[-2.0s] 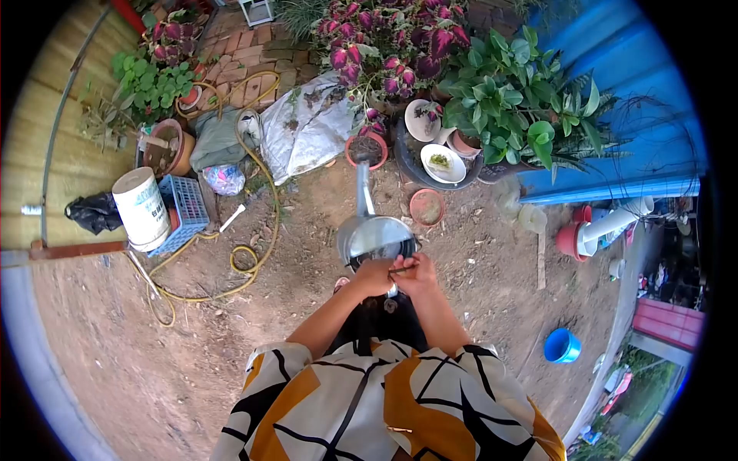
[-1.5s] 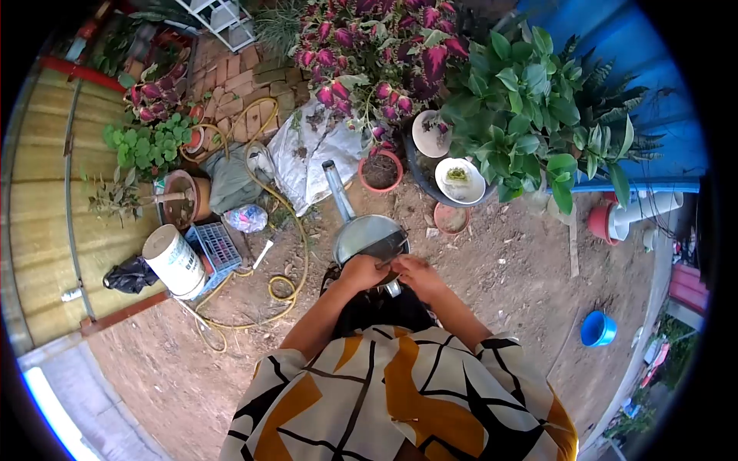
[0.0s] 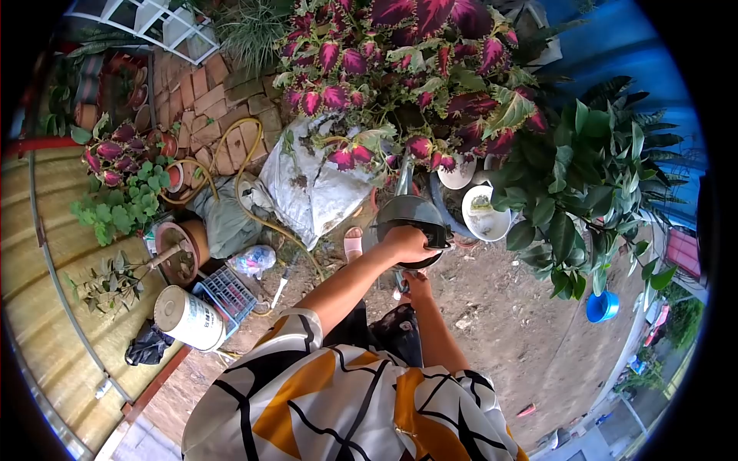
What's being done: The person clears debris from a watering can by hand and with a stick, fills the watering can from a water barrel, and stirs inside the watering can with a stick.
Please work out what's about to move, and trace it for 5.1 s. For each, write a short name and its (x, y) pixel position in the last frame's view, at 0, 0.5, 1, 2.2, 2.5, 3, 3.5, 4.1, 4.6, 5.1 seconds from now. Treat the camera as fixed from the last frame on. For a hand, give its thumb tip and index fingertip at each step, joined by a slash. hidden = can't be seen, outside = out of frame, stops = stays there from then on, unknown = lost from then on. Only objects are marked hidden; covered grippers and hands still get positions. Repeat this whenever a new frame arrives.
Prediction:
metal watering can: (407, 222) (406, 231) (409, 234) (416, 247) (418, 255) (427, 280) (432, 287) (437, 288) (434, 290) (429, 290)
left hand: (437, 253)/(419, 251) (434, 259)/(418, 259) (438, 266)/(422, 265) (443, 283)/(428, 282) (445, 302)/(432, 298) (449, 322)/(434, 317) (453, 328)/(439, 320) (457, 329)/(442, 319) (454, 329)/(443, 322) (452, 334)/(441, 321)
right hand: (404, 272)/(405, 273) (405, 280)/(407, 284) (407, 284)/(409, 288) (408, 292)/(410, 294) (412, 301)/(413, 299) (409, 321)/(408, 325) (408, 326)/(408, 326) (409, 326)/(411, 326) (407, 330)/(409, 330) (402, 341)/(409, 327)

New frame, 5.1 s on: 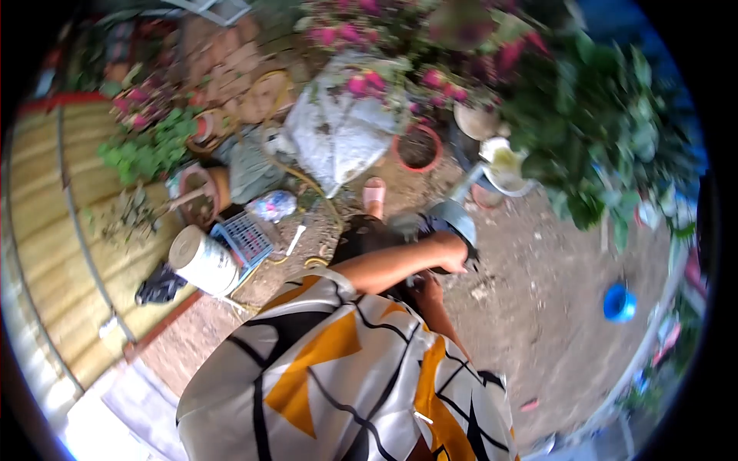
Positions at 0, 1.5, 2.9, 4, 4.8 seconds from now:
metal watering can: (442, 228) (265, 180) (186, 49) (191, 67) (192, 70)
left hand: (462, 275)/(451, 261) (253, 178)/(277, 208) (166, 42)/(174, 53) (172, 69)/(174, 78) (174, 73)/(176, 84)
right hand: (409, 284)/(418, 271) (326, 208)/(337, 203) (220, 48)/(230, 43) (205, 76)/(212, 72) (203, 77)/(212, 71)

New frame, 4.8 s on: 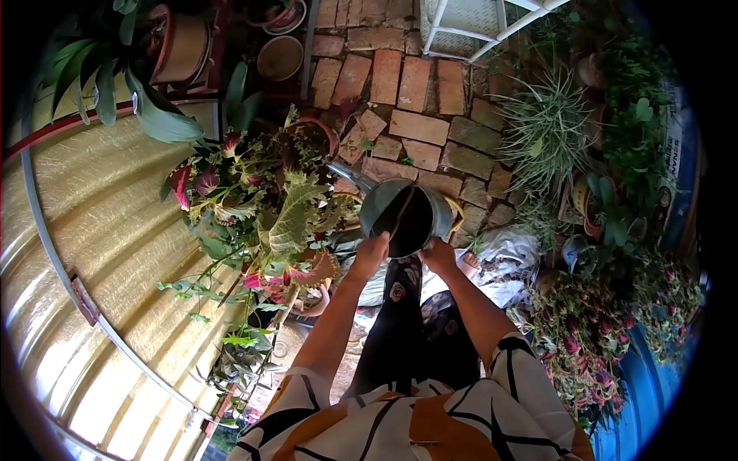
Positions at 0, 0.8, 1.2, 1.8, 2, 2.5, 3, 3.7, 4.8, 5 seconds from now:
metal watering can: (402, 214) (405, 225) (408, 230) (414, 234) (414, 236) (441, 256) (527, 306) (573, 306) stops
left hand: (386, 234)/(381, 256) (381, 246)/(378, 270) (385, 254)/(382, 275) (386, 258)/(383, 281) (395, 263)/(391, 286) (454, 295)/(437, 316) (540, 347)/(519, 350) (585, 339)/(572, 331) stops
right hand: (419, 252)/(431, 243) (417, 263)/(429, 253) (421, 267)/(432, 255) (422, 271)/(433, 261) (428, 270)/(435, 260) (442, 290)/(450, 280) (492, 334)/(495, 325) (534, 323)/(527, 323) stops

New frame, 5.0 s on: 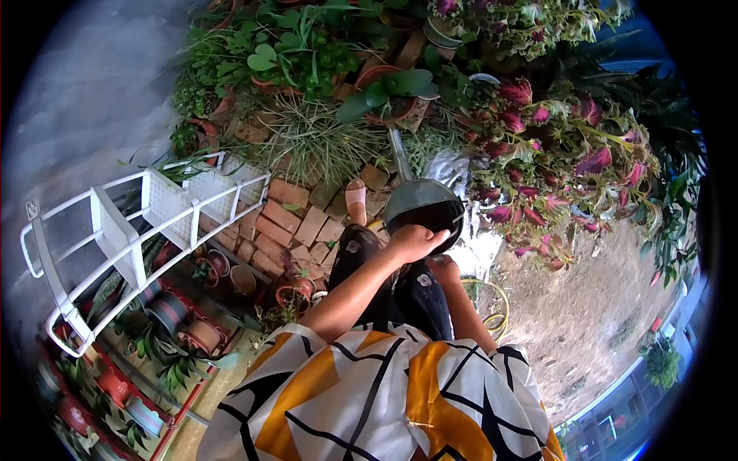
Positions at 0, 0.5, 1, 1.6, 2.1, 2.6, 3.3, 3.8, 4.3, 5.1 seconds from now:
metal watering can: (422, 213) (412, 202) (414, 172) (429, 153) (453, 102) (454, 92) (455, 93) (441, 108) (375, 131) (313, 145)
left hand: (446, 234)/(423, 248) (449, 249)/(426, 250) (453, 208)/(424, 207) (468, 190)/(441, 189) (497, 117)/(463, 118) (501, 99)/(472, 101) (503, 108)/(479, 107) (489, 149)/(462, 147) (408, 153)/(381, 169) (324, 154)/(313, 168)
right hand: (426, 260)/(439, 260) (407, 259)/(407, 259) (399, 225)/(403, 233) (419, 210)/(419, 215) (443, 147)/(442, 159) (451, 131)/(449, 143) (454, 138)/(454, 149) (452, 167)/(453, 164) (405, 197)/(407, 195) (348, 198)/(354, 204)

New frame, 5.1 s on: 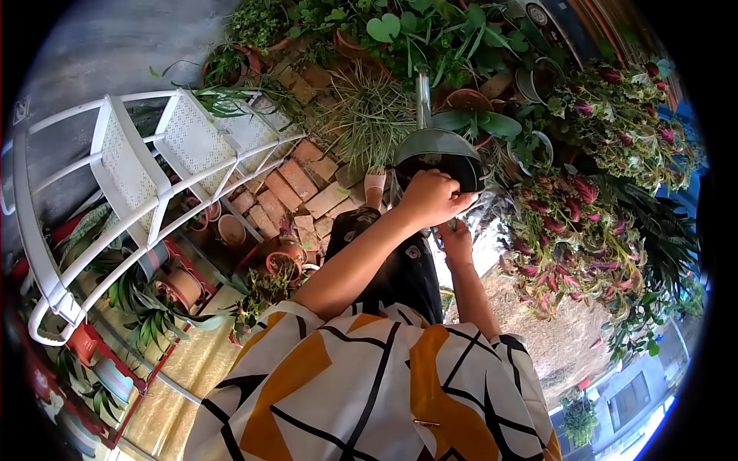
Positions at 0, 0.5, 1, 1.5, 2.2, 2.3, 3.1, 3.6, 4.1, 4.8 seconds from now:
metal watering can: (437, 166) (431, 176) (410, 165) (385, 124) (383, 117) (382, 117) (364, 134) (392, 163) (433, 136) (427, 100)
left hand: (472, 199)/(447, 199) (466, 214)/(443, 212) (449, 208)/(429, 204) (424, 141)/(403, 145) (416, 120)/(399, 126) (415, 120)/(398, 126) (404, 165)/(382, 174) (414, 206)/(390, 211) (466, 174)/(434, 177) (472, 98)/(444, 97)
right hand: (439, 223)/(440, 229) (431, 230)/(434, 236) (422, 214)/(426, 209) (403, 172)/(407, 180) (400, 159)/(405, 166) (400, 159)/(405, 165) (391, 168)/(385, 174) (403, 214)/(404, 218) (439, 185)/(426, 201) (440, 140)/(433, 146)

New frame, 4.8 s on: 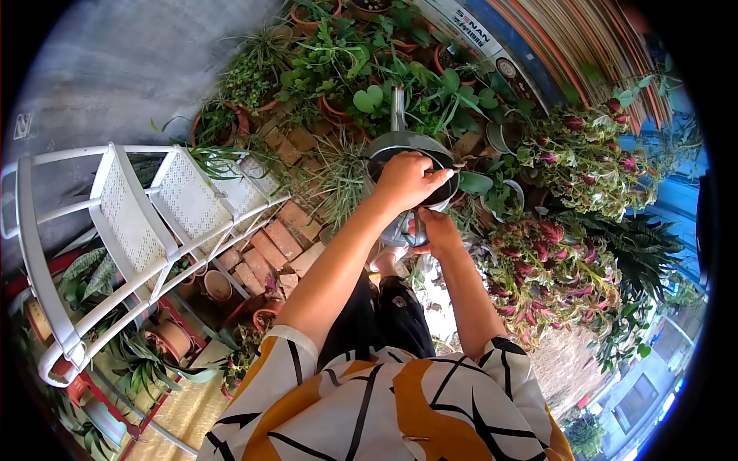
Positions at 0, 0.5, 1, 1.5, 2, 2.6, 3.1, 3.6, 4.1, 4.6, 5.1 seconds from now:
metal watering can: (409, 176) (397, 183) (415, 205) (404, 162) (321, 74) (234, 60) (237, 66) (238, 67) (237, 67) (234, 84) (263, 132)
left hand: (449, 177)/(425, 176) (457, 199)/(435, 198) (479, 252)/(455, 247) (468, 212)/(436, 215) (363, 71)/(324, 91) (245, 20)/(229, 46) (245, 23)/(232, 47) (245, 26)/(233, 51) (250, 41)/(238, 61) (231, 63)/(224, 93) (265, 106)/(269, 140)

